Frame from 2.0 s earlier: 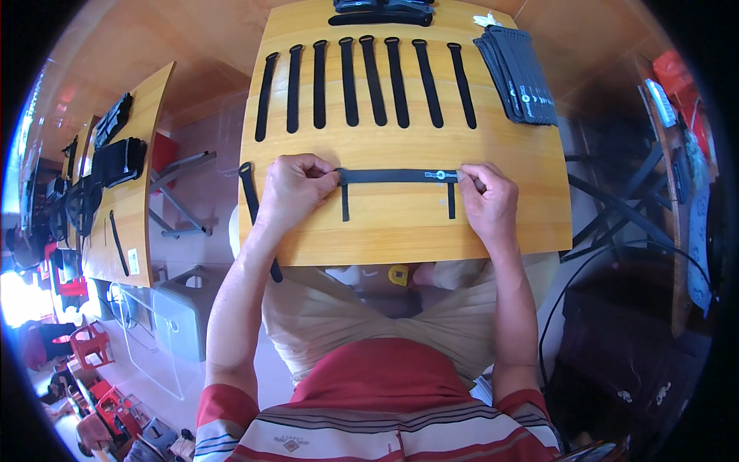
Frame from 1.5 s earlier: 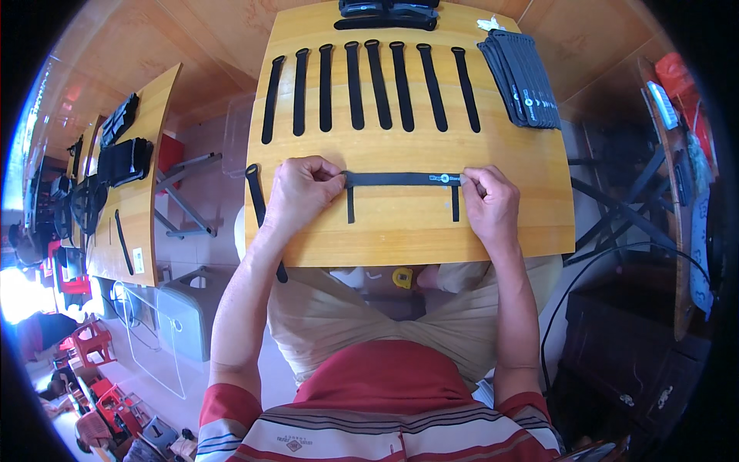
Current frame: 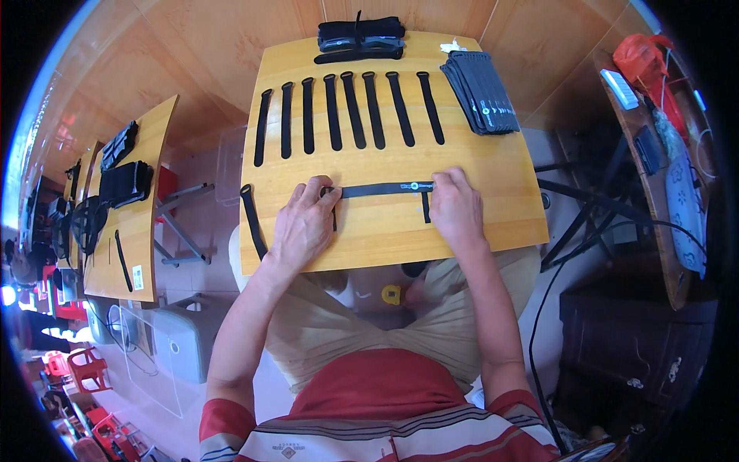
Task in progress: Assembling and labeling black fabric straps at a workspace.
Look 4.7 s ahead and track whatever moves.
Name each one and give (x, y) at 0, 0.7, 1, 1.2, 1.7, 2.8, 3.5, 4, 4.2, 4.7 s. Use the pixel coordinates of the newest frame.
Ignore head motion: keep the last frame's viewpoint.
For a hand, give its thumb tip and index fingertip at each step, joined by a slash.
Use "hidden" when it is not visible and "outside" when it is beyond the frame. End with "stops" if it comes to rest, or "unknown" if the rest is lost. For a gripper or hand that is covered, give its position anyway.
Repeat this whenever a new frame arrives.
black strap with buckle and white logo: (256, 232) (256, 232) (256, 232) (256, 232) (256, 232) (269, 282) (370, 248) (387, 197) stops
left hand: (328, 206)/(337, 192) (335, 214)/(332, 192) (339, 219)/(328, 192) (340, 222)/(328, 192) (305, 236)/(297, 214) (286, 306)/(254, 287) (317, 261)/(317, 270) (333, 201)/(333, 208) (330, 200)/(333, 204) (328, 200)/(329, 202)
right hand: (438, 187)/(437, 180) (373, 228)/(381, 196) (409, 217)/(423, 188) (412, 215)/(425, 188) (418, 213)/(427, 192) (293, 302)/(281, 295) (433, 232)/(428, 225) (453, 193)/(451, 189) (448, 193)/(446, 188) (446, 192)/(446, 186)

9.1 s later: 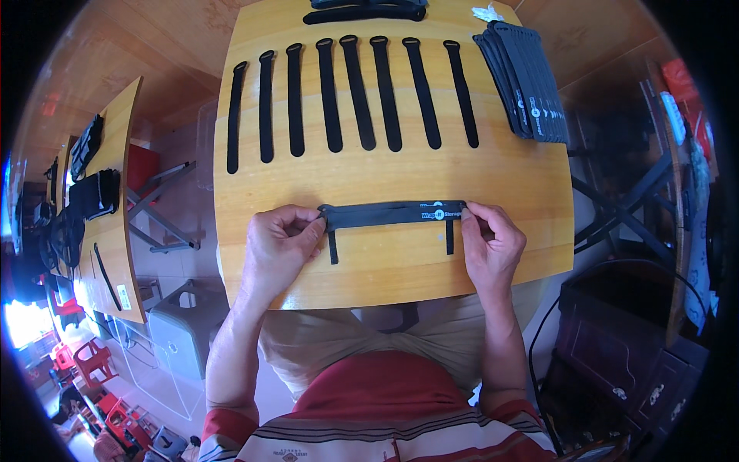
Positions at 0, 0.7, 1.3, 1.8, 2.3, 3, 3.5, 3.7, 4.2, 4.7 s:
left hand: (321, 220)/(321, 223) (319, 221)/(319, 224) (320, 221)/(319, 224) (318, 219)/(317, 223) (317, 215)/(317, 216) (315, 205)/(305, 202) (316, 210)/(321, 193) (318, 211)/(318, 196) (319, 211)/(318, 196) (320, 221)/(320, 205)
right hand: (469, 213)/(469, 206) (467, 214)/(468, 207) (466, 213)/(468, 208) (464, 214)/(465, 208) (465, 212)/(464, 207) (464, 202)/(465, 203) (464, 200)/(464, 201) (464, 199)/(463, 200) (464, 201)/(465, 201) (384, 243)/(392, 218)

